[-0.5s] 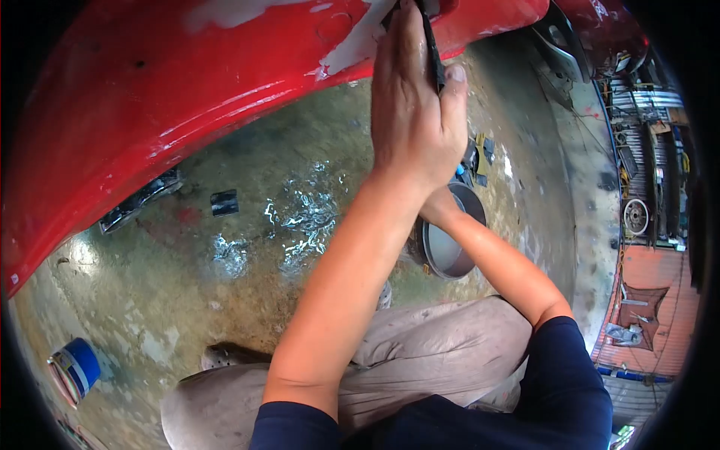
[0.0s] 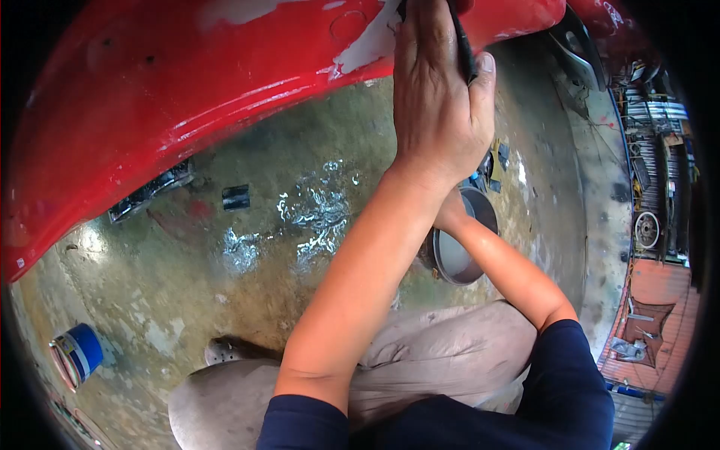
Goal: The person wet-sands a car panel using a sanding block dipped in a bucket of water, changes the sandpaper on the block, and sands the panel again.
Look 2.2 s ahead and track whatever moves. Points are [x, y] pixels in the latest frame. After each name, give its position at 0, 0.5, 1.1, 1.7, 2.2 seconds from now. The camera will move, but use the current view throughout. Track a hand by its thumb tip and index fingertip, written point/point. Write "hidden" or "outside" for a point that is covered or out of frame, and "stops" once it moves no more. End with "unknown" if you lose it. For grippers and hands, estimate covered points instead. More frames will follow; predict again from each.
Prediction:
black sanding block with sandpaper: [460, 39] [461, 38] [399, 69] [461, 29] [470, 44]
left hand: [489, 58]/outside [486, 74]/outside [430, 91]/[392, 31] [487, 55]/outside [492, 65]/outside

